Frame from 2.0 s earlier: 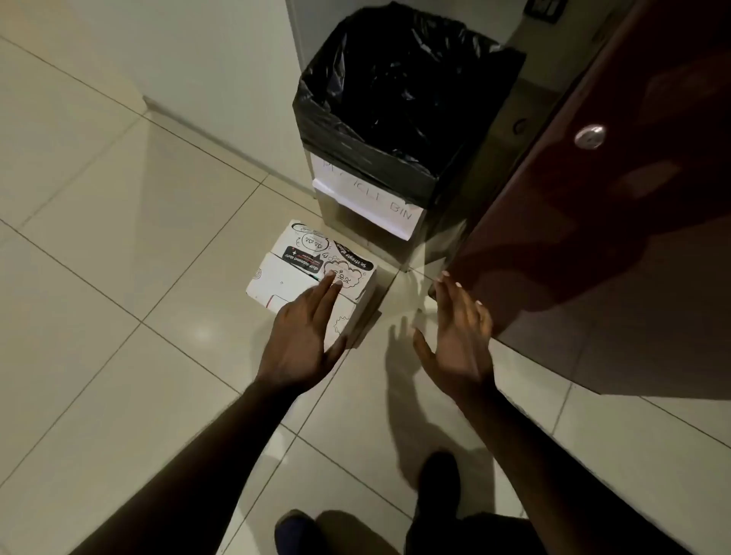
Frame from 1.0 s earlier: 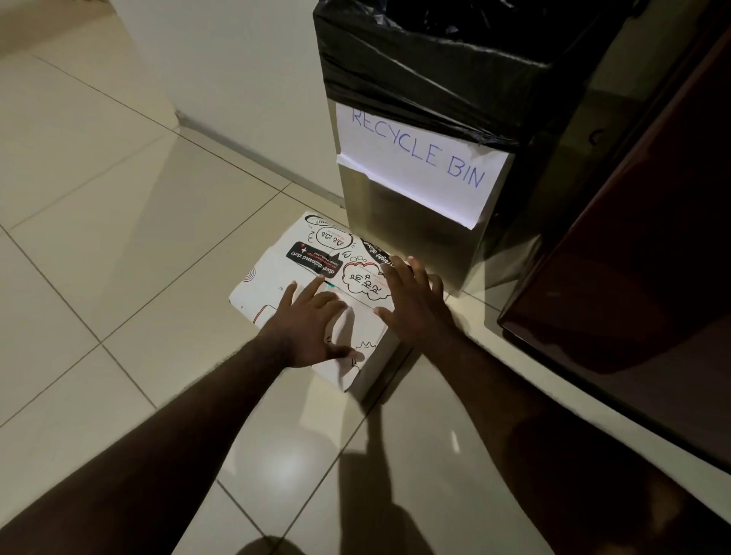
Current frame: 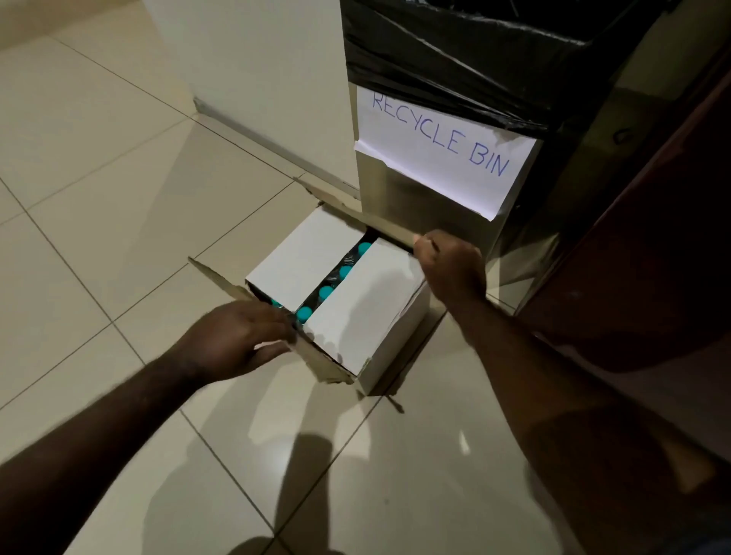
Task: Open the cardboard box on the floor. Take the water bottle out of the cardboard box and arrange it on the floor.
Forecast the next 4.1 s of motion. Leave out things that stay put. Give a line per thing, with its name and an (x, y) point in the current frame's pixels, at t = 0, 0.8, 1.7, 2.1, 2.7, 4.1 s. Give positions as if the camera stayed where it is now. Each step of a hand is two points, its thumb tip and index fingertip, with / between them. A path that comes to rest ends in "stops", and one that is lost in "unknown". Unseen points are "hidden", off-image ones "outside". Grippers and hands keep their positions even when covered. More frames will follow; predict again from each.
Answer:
left hand: (291, 344)/(290, 342) (254, 420)/(302, 369) (298, 314)/(293, 282) (311, 297)/(290, 274) (265, 254)/(255, 234) (355, 357)/(350, 335)
right hand: (421, 236)/(425, 250) (442, 253)/(433, 259) (335, 316)/(321, 291) (320, 317)/(315, 300) (408, 266)/(428, 281) (359, 338)/(361, 313)

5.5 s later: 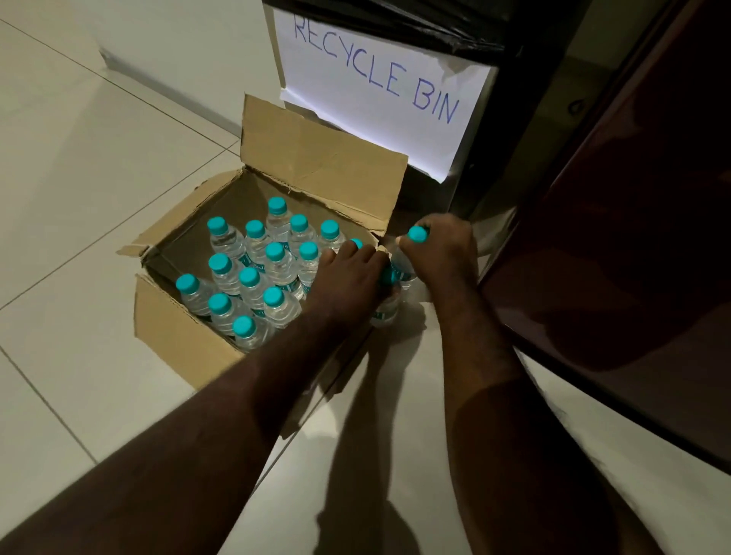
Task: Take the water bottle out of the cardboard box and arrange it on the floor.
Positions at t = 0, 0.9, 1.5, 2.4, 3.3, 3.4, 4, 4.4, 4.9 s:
teal-capped water bottle: (355, 246) (355, 246) (347, 262) (375, 245) (365, 326) (367, 321) stops
teal-capped water bottle: hidden hidden (329, 287) (335, 325) (342, 355) (344, 356) (336, 357) stops
teal-capped water bottle: (280, 309) (280, 309) (280, 309) (280, 309) (280, 309) (280, 309) (280, 309) (284, 325) (301, 251)
teal-capped water bottle: (250, 335) (250, 335) (250, 335) (250, 335) (250, 335) (250, 335) (253, 333) (261, 336) (265, 279)
left hand: (393, 284)/(385, 257) (361, 277)/(357, 248) (339, 291)/(338, 272) (351, 295)/(338, 264) (346, 346)/(357, 311) (349, 346)/(359, 311) (258, 331)/(258, 304) (255, 336)/(251, 316) (261, 243)/(234, 233)
right hand: (398, 237)/(417, 226) (393, 220)/(400, 202) (349, 255)/(347, 237) (368, 225)/(369, 192) (360, 311)/(354, 296) (364, 308)/(364, 284) (278, 311)/(274, 274) (281, 321)/(280, 289) (275, 220)/(294, 196)

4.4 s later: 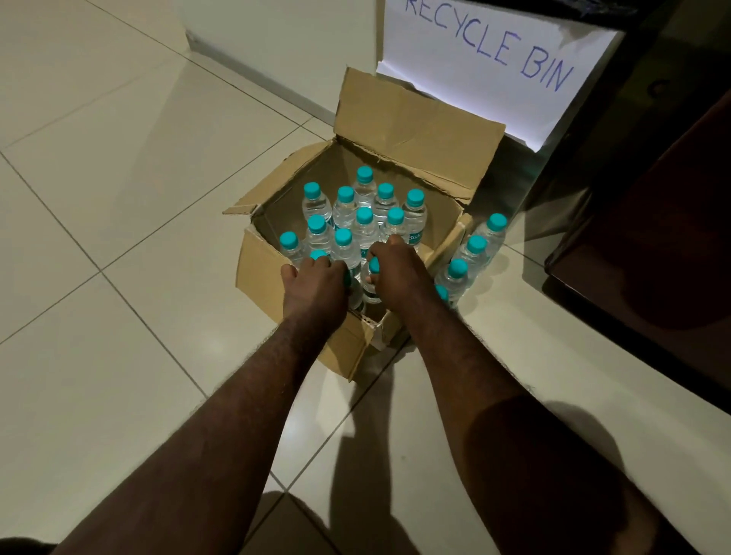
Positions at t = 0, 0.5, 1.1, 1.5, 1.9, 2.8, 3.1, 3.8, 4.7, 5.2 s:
teal-capped water bottle: (372, 281) (408, 208) (488, 242) (453, 343) (438, 355) (436, 361) stops
teal-capped water bottle: (351, 291) (379, 230) (450, 319) (411, 342) stops
teal-capped water bottle: (346, 251) (346, 251) (346, 251) (346, 251) (346, 251) (346, 251) (344, 262) (386, 209) (499, 299) (487, 299)
teal-capped water bottle: (320, 260) hidden hidden hidden hidden (325, 270) (329, 274) (345, 218) (474, 326) (466, 326)
left hand: (349, 288)/(345, 271) (389, 193)/(356, 187) (485, 283)/(458, 260) (422, 339)/(422, 312) (412, 332)/(420, 305) (332, 268)/(324, 240) (328, 271)/(326, 248) (351, 190)/(330, 172) (489, 316)/(488, 292) (481, 320)/(476, 298)
right hand: (372, 277)/(371, 249) (393, 177)/(408, 156) (464, 217)/(489, 207) (447, 336)/(462, 316) (436, 350)/(445, 332) (363, 262)/(358, 227) (342, 261)/(331, 230) (388, 187)/(381, 162) (496, 293)/(496, 264) (482, 294)/(485, 270)

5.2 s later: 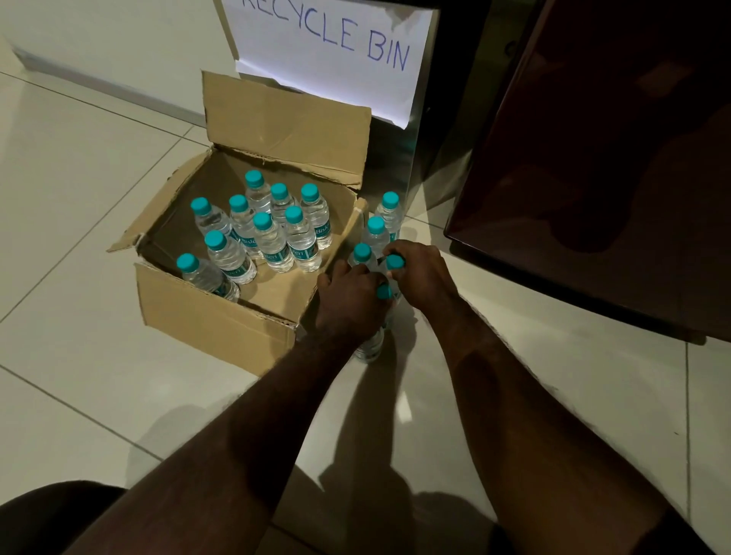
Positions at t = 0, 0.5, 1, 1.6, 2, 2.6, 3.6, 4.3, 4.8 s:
teal-capped water bottle: (315, 215) (315, 215) (315, 215) (316, 228) (348, 151) (424, 191) (417, 223) stops
teal-capped water bottle: (302, 238) (302, 238) (302, 242) (302, 246) (306, 196) (408, 232) (408, 248) stops
left hand: (391, 295)/(384, 276) (329, 262)/(319, 247) (310, 233)/(300, 195) (297, 238)/(299, 221) (308, 162)/(293, 146) (413, 215)/(408, 200) (404, 224)/(394, 203) (230, 248)/(209, 224) (202, 267)/(185, 249)
right hand: (389, 271)/(387, 248) (348, 218)/(349, 203) (316, 221)/(302, 185) (314, 216)/(306, 200) (344, 118)/(351, 97) (412, 174)/(420, 153) (427, 165)/(429, 152) (278, 216)/(271, 196) (271, 249)/(257, 225)

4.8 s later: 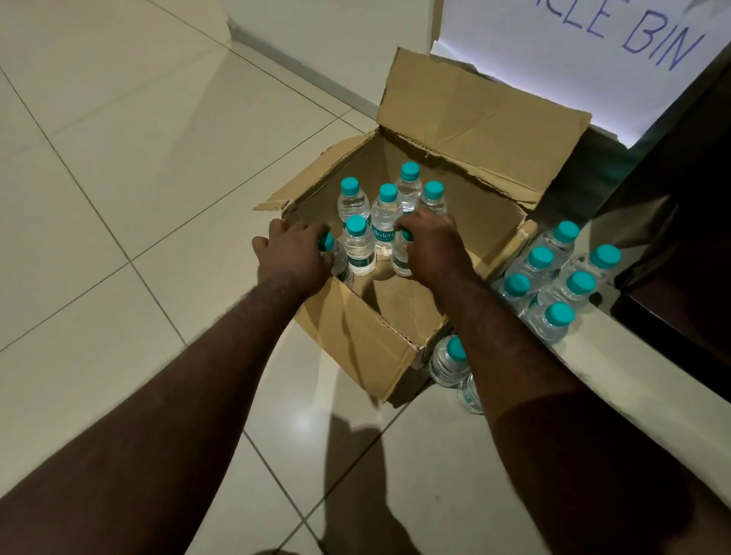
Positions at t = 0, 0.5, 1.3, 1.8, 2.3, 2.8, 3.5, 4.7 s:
teal-capped water bottle: (403, 253) (422, 258) (580, 380) (483, 437) (469, 432) stops
teal-capped water bottle: (332, 255) (346, 263) (493, 350) (453, 408) (441, 406) (432, 394) stops
teal-capped water bottle: (386, 219) (386, 219) (386, 219) (386, 219) (386, 219) (386, 219) (386, 219) (611, 214)
teal-capped water bottle: (359, 245) (359, 245) (359, 245) (359, 245) (359, 245) (359, 245) (361, 247) (478, 234)
left hand: (335, 249)/(323, 226) (354, 239)/(329, 225) (517, 286)/(462, 246) (477, 397)/(467, 353) (447, 395)/(457, 367) (424, 342)/(428, 306) (361, 238)/(360, 216) (503, 181)/(467, 168)
right hand: (408, 250)/(401, 220) (418, 238)/(423, 214) (570, 321)/(607, 305) (486, 439)/(497, 417) (469, 441)/(476, 408) (496, 338)/(503, 322) (399, 238)/(391, 189) (607, 132)/(654, 124)

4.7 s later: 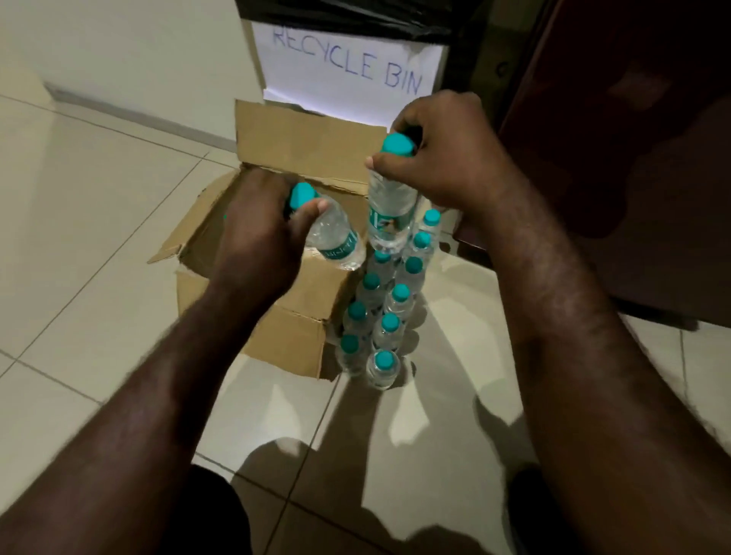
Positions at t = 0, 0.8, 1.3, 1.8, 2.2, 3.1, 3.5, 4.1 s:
teal-capped water bottle: (392, 197) (424, 340) (421, 354) stops
teal-capped water bottle: (329, 229) (417, 383) stops
teal-capped water bottle: (243, 235) (243, 235) (243, 235) (243, 235) (243, 235) (250, 239) (251, 248) (251, 232)
left hand: (321, 196)/(302, 191) (429, 379)/(421, 351) (427, 384)/(425, 357) (351, 286)/(346, 274) (271, 257)/(255, 231) (248, 252)/(235, 206) (243, 248)/(242, 222) (242, 225)/(230, 201)
right hand: (363, 158)/(390, 145) (409, 343)/(429, 322) (398, 335)/(423, 326) (368, 242)/(383, 249) (317, 242)/(314, 210) (307, 223)/(300, 205) (310, 227)/(306, 208) (319, 221)/(309, 201)

